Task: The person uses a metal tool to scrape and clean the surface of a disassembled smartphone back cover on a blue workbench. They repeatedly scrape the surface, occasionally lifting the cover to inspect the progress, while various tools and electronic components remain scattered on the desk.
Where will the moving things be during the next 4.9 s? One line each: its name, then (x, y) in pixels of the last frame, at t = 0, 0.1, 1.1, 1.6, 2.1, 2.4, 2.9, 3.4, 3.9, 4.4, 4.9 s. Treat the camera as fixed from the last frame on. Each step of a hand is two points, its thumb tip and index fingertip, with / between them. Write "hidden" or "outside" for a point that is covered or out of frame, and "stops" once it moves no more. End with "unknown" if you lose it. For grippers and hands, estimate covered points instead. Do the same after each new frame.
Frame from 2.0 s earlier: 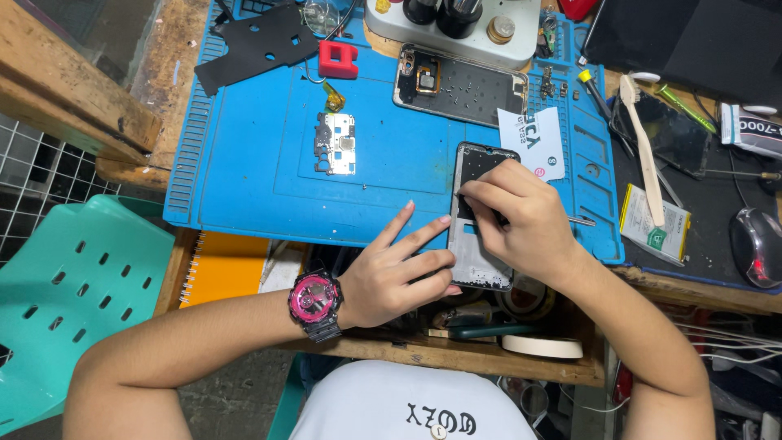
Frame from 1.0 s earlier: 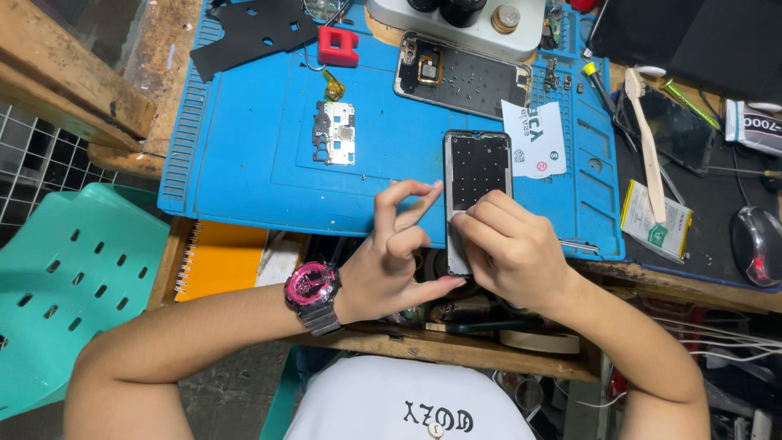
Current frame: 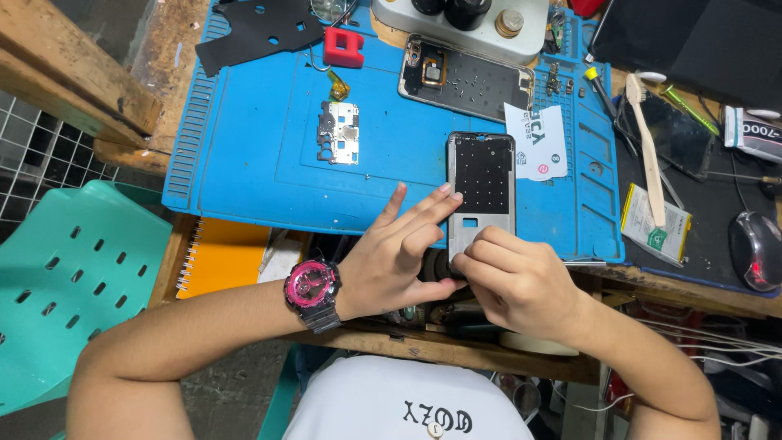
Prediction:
thin metal scraping tool: (529, 262) (529, 266) (523, 204) (523, 204) (532, 238) (529, 278) (528, 163) (527, 35) (507, 49) (527, 47) (585, 123)
left hand: (456, 284)/(440, 236) (454, 284)/(440, 236) (459, 285)/(436, 231) (462, 282)/(436, 232) (459, 281)/(432, 231) (453, 279)/(460, 217) (479, 301)/(497, 232) (614, 302)/(654, 293) (636, 318)/(661, 324) (667, 333)/(683, 338) (554, 351)/(562, 336)
right hand: (475, 277)/(459, 264) (473, 282)/(458, 271) (468, 197)/(461, 186) (467, 197)/(460, 185) (476, 242)/(460, 224) (475, 287)/(455, 270) (584, 162)/(586, 153) (448, 33)/(446, 11) (433, 51)/(431, 29) (449, 50)/(443, 25) (512, 127)/(511, 113)

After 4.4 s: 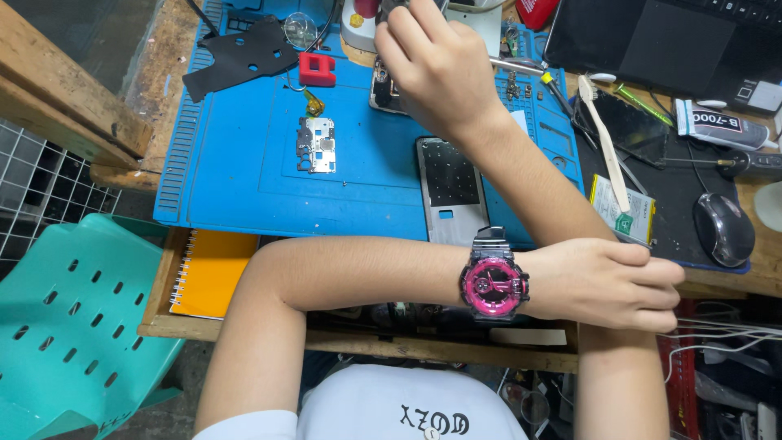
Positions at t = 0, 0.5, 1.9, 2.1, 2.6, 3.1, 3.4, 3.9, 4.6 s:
thin metal scraping tool: (470, 53) (530, 115) (496, 174) (500, 176) (497, 177) (506, 205) (505, 198) (503, 188) (504, 186)
left hand: (630, 305)/(643, 306) (524, 327)/(528, 311) (436, 168)/(463, 156) stops
right hand: (404, 61)/(396, 39) (468, 124)/(464, 111) (441, 185)/(435, 176) (442, 188)/(434, 177) (440, 187)/(435, 178) (445, 219)/(435, 205) (450, 208)/(446, 195) (444, 198)/(439, 188) (443, 198)/(439, 190)

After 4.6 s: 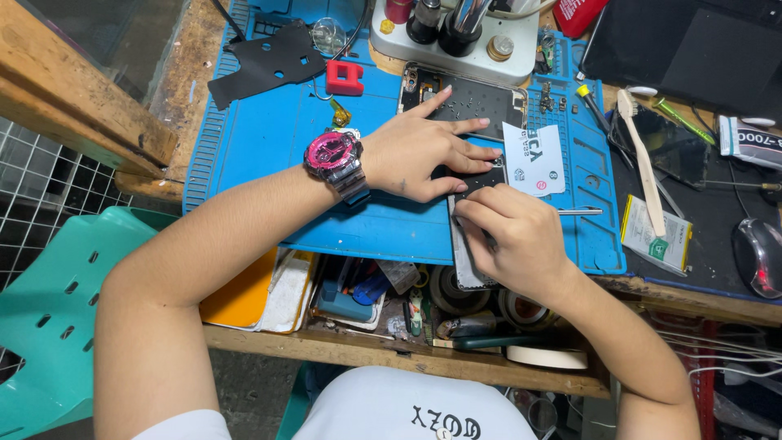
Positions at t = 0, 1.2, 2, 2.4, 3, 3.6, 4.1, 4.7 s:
thin metal scraping tool: (528, 213) (541, 190) (518, 214) (525, 214) (533, 262) (535, 259) (538, 165) (553, 189)
left hand: (457, 189)/(483, 174) (473, 181)/(469, 169) (457, 192)/(472, 157) (457, 192)/(477, 159) (457, 193)/(472, 163) (457, 193)/(473, 162) (469, 196)/(472, 159) (441, 317)/(456, 301)
right hand: (463, 221)/(459, 213) (490, 177)/(490, 166) (459, 214)/(458, 204) (461, 214)/(458, 205) (478, 278)/(458, 264) (487, 279)/(475, 269) (496, 180)/(500, 150) (493, 187)/(511, 169)

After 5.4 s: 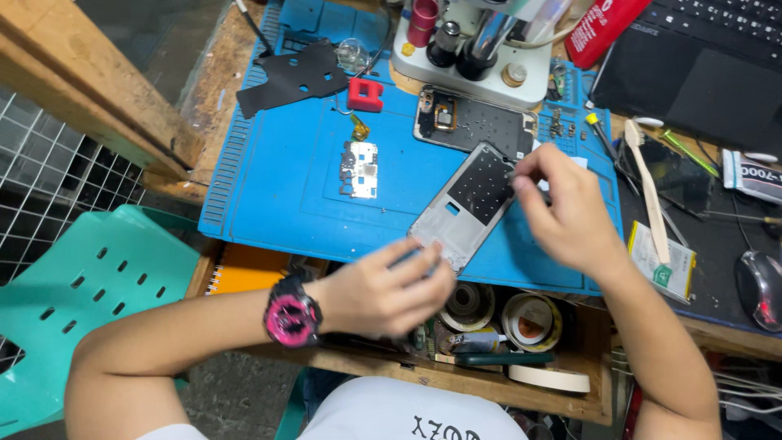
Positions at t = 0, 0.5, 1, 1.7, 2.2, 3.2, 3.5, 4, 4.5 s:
phone frame with black and silver panel: (464, 208) (465, 203) (465, 203) (469, 202) (475, 223) (461, 222) (470, 234) (472, 238) (478, 237)
thin metal scraping tool: (520, 213) (484, 220) (479, 220) (483, 212) (524, 208) hidden hidden hidden hidden
white printed paper card: (565, 165) (565, 165) (565, 165) (565, 165) (565, 165) (553, 191) (564, 186) (639, 144) (635, 150)
left hand: (427, 298)/(443, 276) (441, 311)/(459, 284) (437, 311)/(452, 289) (439, 305)/(451, 282) (435, 297)/(449, 287) (421, 268)/(409, 174) (424, 274)/(415, 178) (426, 269)/(417, 172) (424, 270)/(413, 164)
right hand: (520, 183)/(521, 176) (425, 223)/(423, 214) (420, 232)/(418, 221) (430, 224)/(428, 214) (458, 206)/(460, 199) (547, 216)/(555, 153) (561, 211)/(579, 157) (658, 133)/(705, 111) (493, 205)/(502, 195)

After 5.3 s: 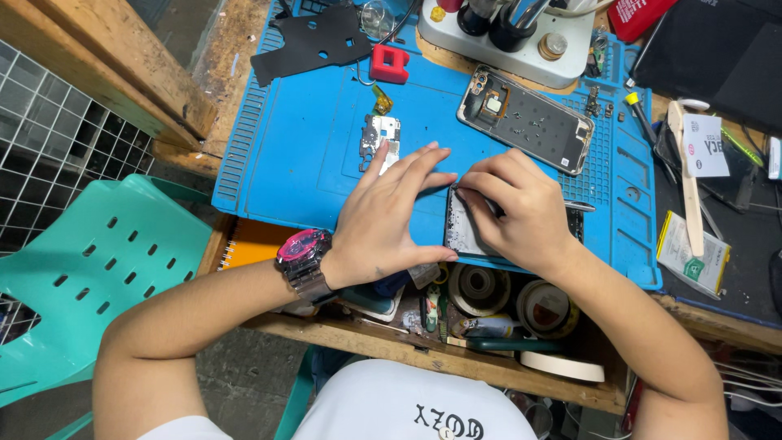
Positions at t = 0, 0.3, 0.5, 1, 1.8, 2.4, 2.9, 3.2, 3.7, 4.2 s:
thin metal scraping tool: (525, 197) (525, 197) (525, 197) (524, 197) (525, 204) (526, 201) (529, 207) (529, 224) (534, 208) (533, 215)
right hand: (465, 192)/(466, 183) (463, 194)/(464, 183) (464, 193)/(466, 184) (463, 192)/(466, 184) (464, 213)/(459, 201) (463, 195)/(466, 185) (461, 210)/(459, 197) (469, 233)/(460, 221) (468, 207)/(469, 195) (467, 219)/(462, 206)

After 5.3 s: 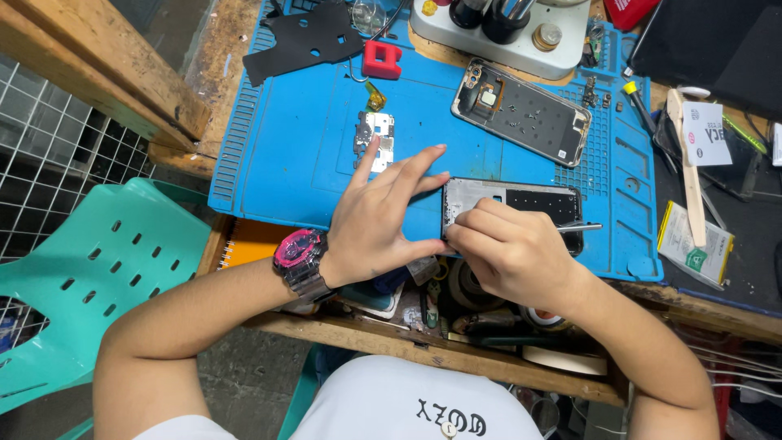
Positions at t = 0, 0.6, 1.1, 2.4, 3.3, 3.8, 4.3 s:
thin metal scraping tool: (527, 232) (528, 195) (523, 198) (524, 200) (527, 215) (523, 217) (512, 191)
left hand: (448, 255)/(438, 145) (452, 254)/(440, 147) (450, 254)/(441, 152) stops
right hand: (462, 246)/(452, 237) (459, 202)/(459, 189) (457, 196)/(457, 185) (470, 230)/(460, 217) (462, 216)/(452, 203) (466, 247)/(450, 237) (472, 242)/(459, 232)

